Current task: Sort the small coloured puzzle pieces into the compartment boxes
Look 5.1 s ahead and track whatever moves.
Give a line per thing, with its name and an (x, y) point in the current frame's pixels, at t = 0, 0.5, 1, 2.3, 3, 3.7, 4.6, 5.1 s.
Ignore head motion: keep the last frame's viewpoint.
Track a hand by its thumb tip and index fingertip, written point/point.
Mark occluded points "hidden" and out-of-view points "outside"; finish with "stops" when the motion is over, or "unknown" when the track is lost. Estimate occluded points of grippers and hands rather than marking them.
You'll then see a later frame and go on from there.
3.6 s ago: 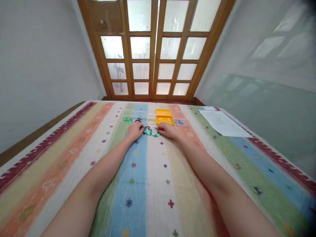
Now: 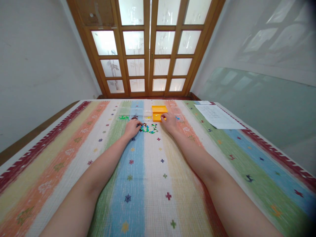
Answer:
left hand: (141, 127)/(143, 126) (138, 123)/(140, 123) (138, 127)/(140, 125) (136, 122)/(137, 122) (133, 117)/(134, 117) (139, 127)/(141, 127) (135, 117)/(135, 115) (133, 119)/(135, 118)
right hand: (162, 117)/(161, 117) (160, 119)/(159, 119) (159, 119)/(158, 120) (159, 120)/(158, 121) stops

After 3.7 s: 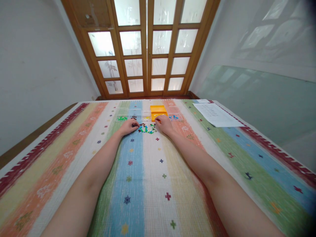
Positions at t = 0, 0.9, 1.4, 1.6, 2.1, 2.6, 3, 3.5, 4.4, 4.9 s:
left hand: (138, 128)/(140, 128) (133, 118)/(133, 115) (131, 120)/(134, 119) (131, 122)/(135, 118) (133, 124)/(136, 117) (134, 125)/(136, 117) (133, 124)/(138, 119) (137, 126)/(139, 125) (132, 121)/(131, 121) (131, 120)/(131, 121)
right hand: (157, 121)/(155, 122) (156, 121)/(155, 123) (156, 122)/(155, 123) (156, 122)/(155, 123) (155, 122)/(154, 123) (155, 122)/(154, 123) (155, 122)/(154, 123) (155, 122)/(154, 124) (152, 125)/(150, 120) (151, 125)/(150, 120)

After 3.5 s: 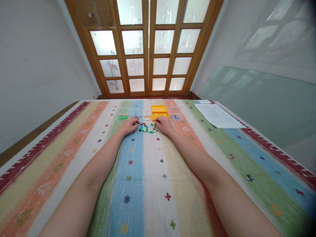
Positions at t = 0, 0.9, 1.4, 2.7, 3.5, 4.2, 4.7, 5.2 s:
left hand: (138, 125)/(140, 125) (133, 121)/(132, 121) (132, 120)/(132, 120) (131, 120)/(132, 120) (133, 120)/(134, 119) (132, 120)/(132, 119) stops
right hand: (156, 122)/(155, 123) (152, 125)/(151, 120) (152, 125)/(151, 120) (165, 116)/(163, 115) (158, 121)/(157, 118) (154, 123)/(154, 121) stops

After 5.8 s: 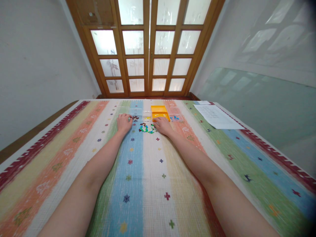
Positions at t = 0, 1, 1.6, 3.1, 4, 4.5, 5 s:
small green puzzle piece: hidden hidden (141, 125) (123, 115) hidden hidden hidden
small white puzzle piece: hidden hidden hidden hidden hidden (144, 124) (163, 116)
left hand: (132, 119)/(132, 119) (141, 129)/(143, 129) (141, 126)/(141, 126) (122, 117)/(124, 115) (132, 118)/(134, 118) (138, 127)/(138, 127) (139, 131)/(140, 130)
right hand: (154, 123)/(154, 121) (155, 123)/(154, 120) (154, 123)/(154, 120) (141, 133)/(139, 129) (141, 134)/(140, 133) (144, 129)/(143, 129) (164, 116)/(163, 117)

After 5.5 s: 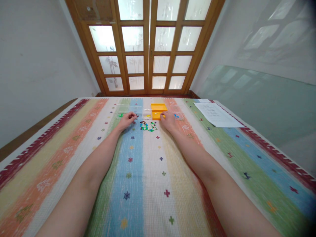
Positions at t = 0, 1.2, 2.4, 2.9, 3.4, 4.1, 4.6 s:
small blue puzzle piece: hidden (147, 124) (168, 110) (174, 113) hidden hidden hidden
left hand: (137, 117)/(136, 118) (137, 121)/(139, 120) (141, 124)/(143, 124) (140, 126)/(144, 127) stops
right hand: (162, 115)/(160, 115) (148, 126)/(146, 124) (169, 111)/(167, 111) (176, 113)/(175, 112) (166, 113)/(165, 113) (165, 114)/(163, 114) (164, 115)/(163, 115)

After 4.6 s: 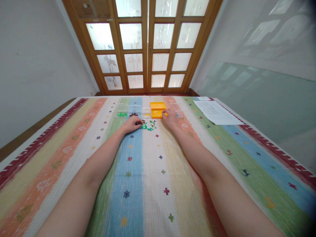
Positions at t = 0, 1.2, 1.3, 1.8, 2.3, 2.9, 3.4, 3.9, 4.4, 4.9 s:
small green puzzle piece: (142, 123) (122, 113) (122, 113) hidden hidden hidden hidden hidden hidden hidden
small green puzzle piece: hidden hidden hidden hidden hidden (141, 123) (136, 116) (122, 113) (123, 113) hidden
left hand: (141, 126)/(143, 125) (123, 112)/(123, 111) (122, 113)/(123, 111) (121, 114)/(124, 111) (137, 121)/(138, 121) (141, 125)/(142, 125) (136, 118)/(137, 119) (122, 113)/(122, 114) (123, 114)/(123, 114) (139, 122)/(141, 121)

